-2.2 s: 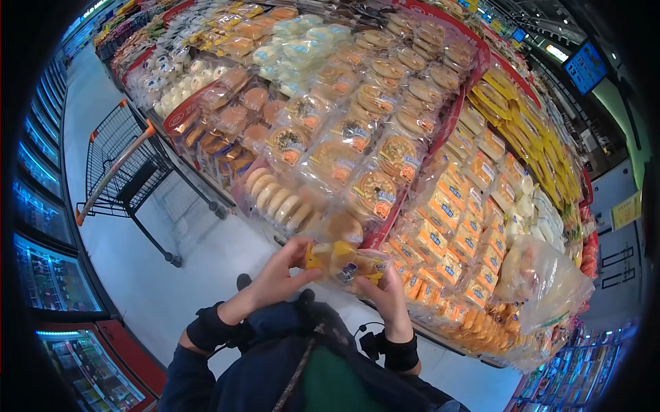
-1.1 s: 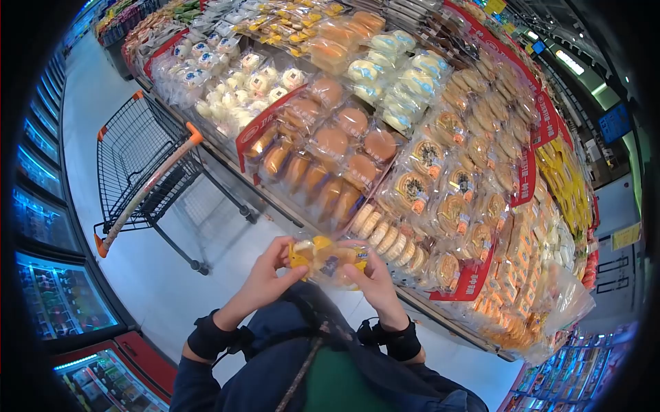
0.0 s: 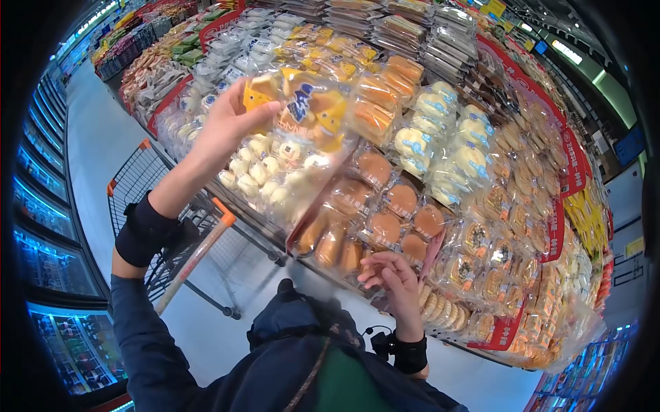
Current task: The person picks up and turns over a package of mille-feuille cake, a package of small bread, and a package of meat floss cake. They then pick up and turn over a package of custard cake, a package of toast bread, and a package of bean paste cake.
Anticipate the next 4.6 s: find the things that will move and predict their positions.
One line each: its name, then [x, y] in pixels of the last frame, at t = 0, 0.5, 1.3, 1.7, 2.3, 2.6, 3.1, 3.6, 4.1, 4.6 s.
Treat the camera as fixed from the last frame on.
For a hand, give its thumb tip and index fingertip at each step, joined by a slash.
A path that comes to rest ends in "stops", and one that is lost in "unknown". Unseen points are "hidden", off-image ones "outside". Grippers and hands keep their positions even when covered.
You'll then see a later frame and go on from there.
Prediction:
yellow and clear cake packet with blue logo: [297, 106] [269, 44] [349, 34] [355, 42] [355, 42] [355, 42] [355, 42] hidden hidden hidden
left hand: [277, 105]/[275, 91] [266, 39]/[266, 39] [353, 36]/[340, 31] [351, 33]/[335, 23] [343, 42]/[351, 28] [344, 125]/[365, 95] [429, 245]/[456, 215] [451, 396]/[472, 386] outside/[465, 406] [494, 386]/[503, 380]
right hand: [385, 269]/[376, 255] [350, 234]/[344, 225] [348, 225]/[344, 218] [353, 229]/[349, 222] [345, 243]/[341, 237] [345, 259]/[341, 248] [389, 324]/[385, 313] [425, 411]/[425, 402] outside outside

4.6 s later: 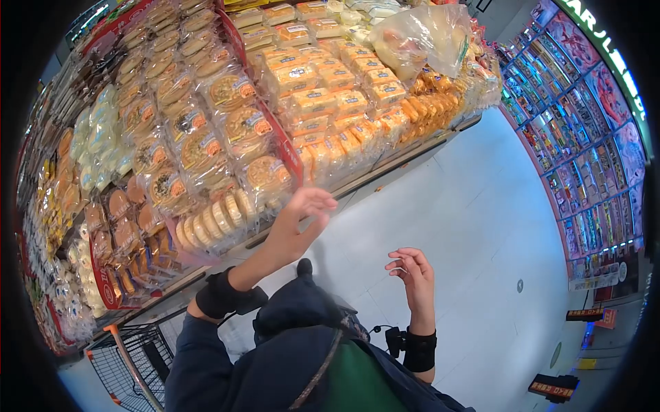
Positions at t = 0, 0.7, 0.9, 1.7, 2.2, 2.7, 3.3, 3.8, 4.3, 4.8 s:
left hand: [324, 219]/[327, 198] [379, 169]/[380, 154] [400, 162]/[398, 149] [429, 150]/[424, 139] [412, 144]/[406, 133] [438, 122]/[432, 113] [455, 126]/[447, 117] [456, 134]/[448, 125] unknown
right hand: [409, 257]/[400, 251] [432, 197]/[423, 194] [453, 184]/[445, 181] [463, 163]/[457, 161] [448, 146]/[441, 146] [459, 127]/[452, 125] [493, 72]/[489, 64] [416, 46]/[406, 38] [426, 50]/[420, 47] [475, 47]/[471, 40]

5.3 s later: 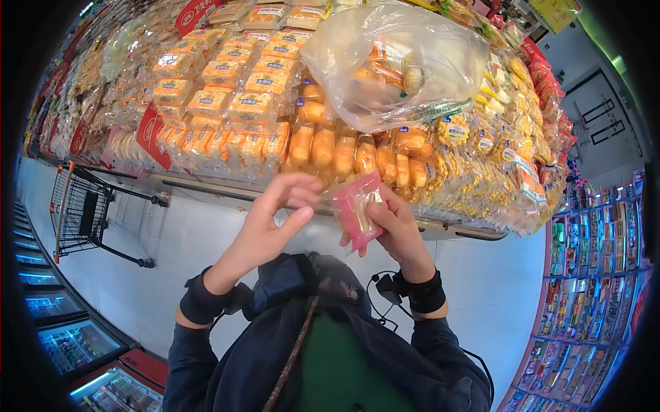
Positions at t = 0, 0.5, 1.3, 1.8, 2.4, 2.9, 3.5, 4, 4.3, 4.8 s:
round cake in pink wrapper: [357, 209] [343, 204] [342, 211] [339, 218] [304, 243] [275, 310] [337, 379] [438, 359] [469, 351] [487, 325]
left hand: [309, 212]/[311, 180] [315, 218]/[315, 185] [326, 224]/[325, 191] [319, 226]/[317, 204] [287, 257]/[283, 232] [255, 317]/[255, 295] [323, 380]/[329, 390] [429, 371]/[431, 351] [465, 363]/[463, 341] [484, 336]/[480, 314]
right hand: [373, 205]/[350, 188] [352, 220]/[361, 193] [365, 216]/[367, 186] [362, 229]/[353, 205] [327, 247]/[316, 223] [296, 316]/[290, 292] [357, 371]/[358, 360] [449, 364]/[450, 351] [477, 354]/[477, 342] [494, 330]/[495, 318]

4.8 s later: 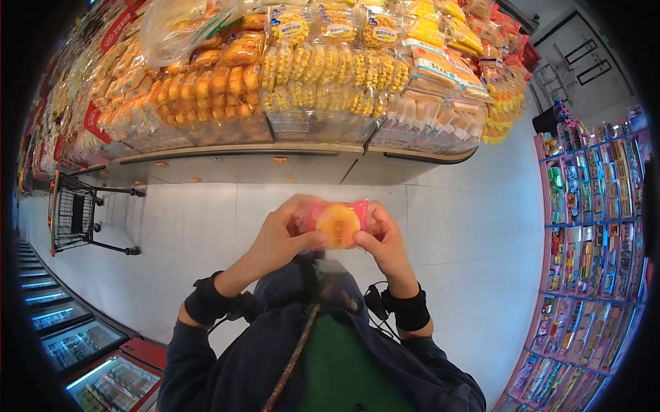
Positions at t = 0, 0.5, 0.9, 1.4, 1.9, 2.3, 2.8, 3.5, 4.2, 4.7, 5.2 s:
round cake in pink wrapper: [337, 224] [353, 126] [380, 105] [473, 94] [519, 54] [493, 57] [482, 63] [480, 63] [484, 67] stops
left hand: [326, 239]/[322, 205] [342, 134]/[340, 115] [373, 109]/[372, 94] [457, 102]/[455, 86] [474, 99]/[474, 84] [470, 98]/[469, 84] [471, 98]/[466, 85] [471, 99]/[467, 86] [468, 99]/[464, 86] [474, 91]/[470, 81] [472, 94]/[468, 84]
right hand: [354, 234]/[355, 214] [368, 135]/[368, 122] [394, 113]/[392, 102] [475, 97]/[473, 85] [520, 57]/[521, 51] [493, 61]/[492, 50] [487, 65]/[481, 57] [483, 65]/[478, 57] [495, 59]/[490, 51] [499, 89]/[499, 78] [491, 90]/[488, 82]

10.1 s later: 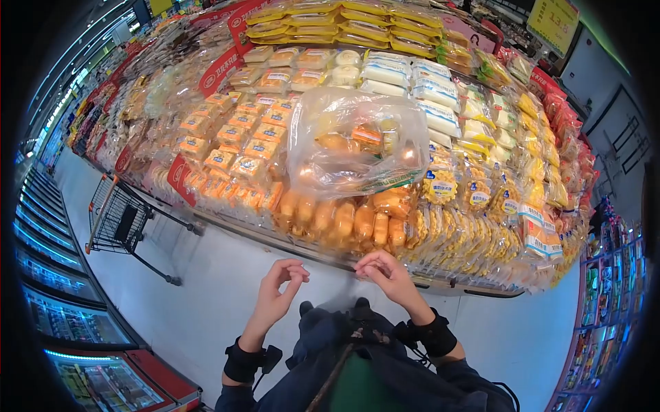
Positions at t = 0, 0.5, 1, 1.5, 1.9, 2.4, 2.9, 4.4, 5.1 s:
golden bread roll in clear wrapper: hidden hidden hidden [353, 158] [314, 239] [280, 259] [271, 254] [274, 258] [259, 257]
clear plastic bag of pastries: [356, 141] [356, 141] [356, 141] [356, 141] [356, 141] [356, 141] [356, 141] [356, 141] [348, 155]
left hand: [299, 276]/[300, 264] [270, 261]/[274, 250] [252, 261]/[257, 250] [246, 263]/[249, 252] [261, 259]/[264, 237] [259, 261]/[260, 230] [259, 255]/[263, 228] [259, 267]/[261, 238] [253, 270]/[254, 243]
right hand: [365, 270]/[361, 265] [338, 149]/[341, 135] [326, 167]/[339, 140] [352, 166]/[354, 128] [310, 247]/[321, 227] [278, 271]/[286, 244] [285, 271]/[290, 245] [291, 274]/[296, 249] [386, 193]/[424, 164]

